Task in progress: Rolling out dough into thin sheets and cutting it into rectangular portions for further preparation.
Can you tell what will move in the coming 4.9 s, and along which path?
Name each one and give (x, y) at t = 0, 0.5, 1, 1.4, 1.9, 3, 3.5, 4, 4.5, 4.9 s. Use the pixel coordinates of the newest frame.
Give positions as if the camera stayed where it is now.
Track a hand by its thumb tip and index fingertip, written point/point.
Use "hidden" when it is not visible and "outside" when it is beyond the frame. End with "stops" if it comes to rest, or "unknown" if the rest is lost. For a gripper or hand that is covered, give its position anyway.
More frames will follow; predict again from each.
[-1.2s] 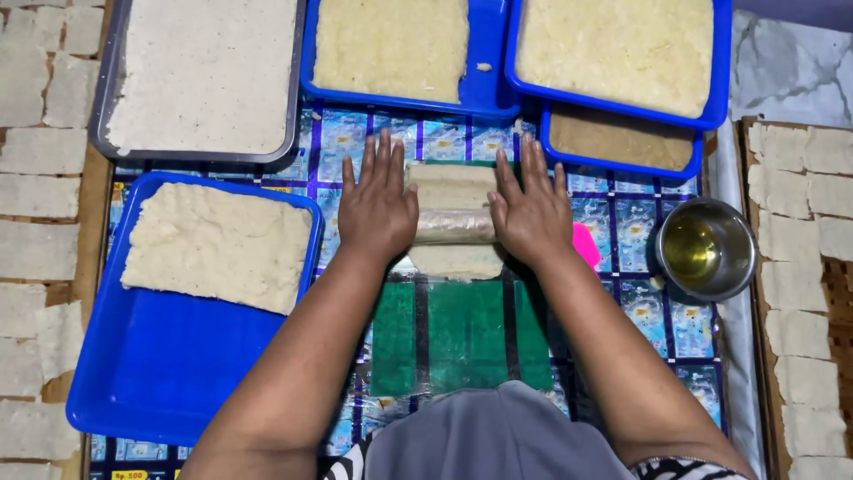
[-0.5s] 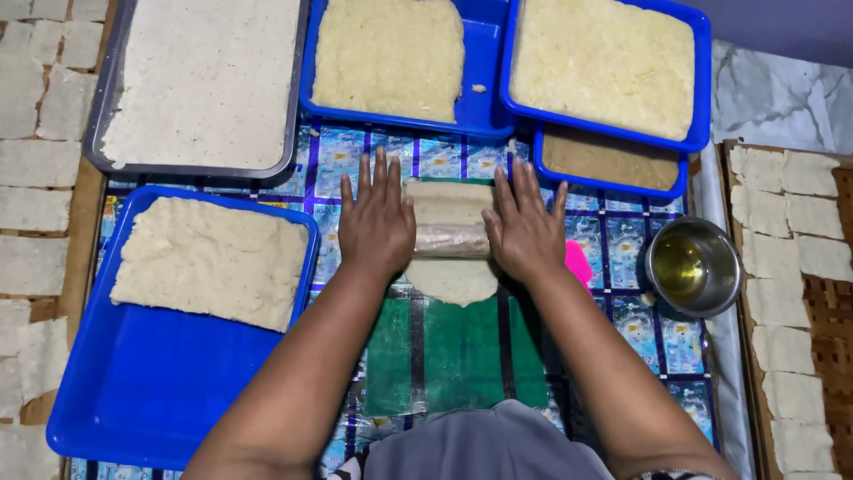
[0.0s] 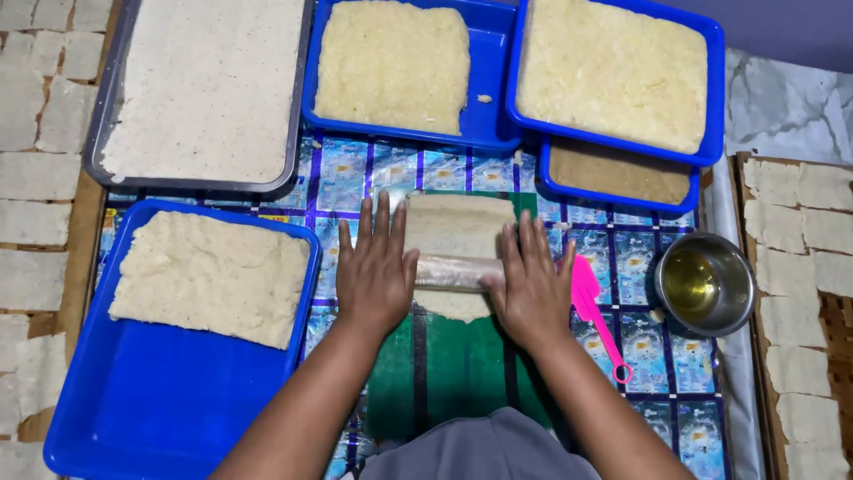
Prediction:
plastic-wrapped wooden rolling pin: (454, 273) (449, 229) (456, 255) (455, 294) (449, 378) (430, 426) (429, 421) (429, 422) (424, 416) (421, 412)
pink plastic spatula: (594, 312) (594, 312) (594, 312) (594, 312) (581, 317) (523, 321) (522, 319) (519, 306) (518, 271) (514, 261)
left hand: (417, 248)/(400, 205) (404, 176)/(384, 132) (417, 195)/(404, 158) (423, 281)/(409, 237) (393, 390)/(402, 358) (406, 400)/(395, 383) stops
right hand: (482, 276)/(505, 227) (479, 188)/(495, 140) (493, 203)/(501, 175) (489, 278)/(496, 238) (568, 337)/(570, 324) (518, 329)/(529, 326) (519, 330)/(532, 325) (516, 318)/(529, 321) (517, 286)/(535, 281) (516, 277)/(531, 278)

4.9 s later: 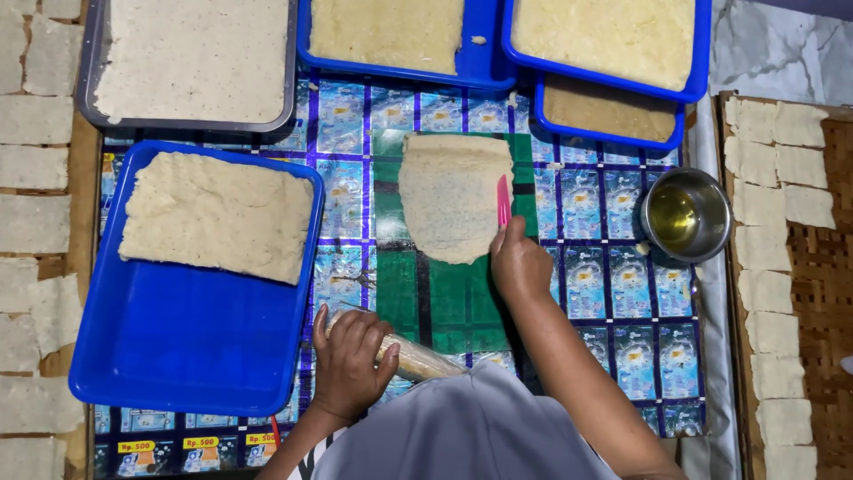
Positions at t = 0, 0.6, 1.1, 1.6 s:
pink plastic spatula: (504, 212) (512, 241) (507, 207) (506, 170)
right hand: (504, 231)/(519, 232) (512, 260)/(524, 262) (507, 224)/(520, 226) (504, 187)/(518, 191)

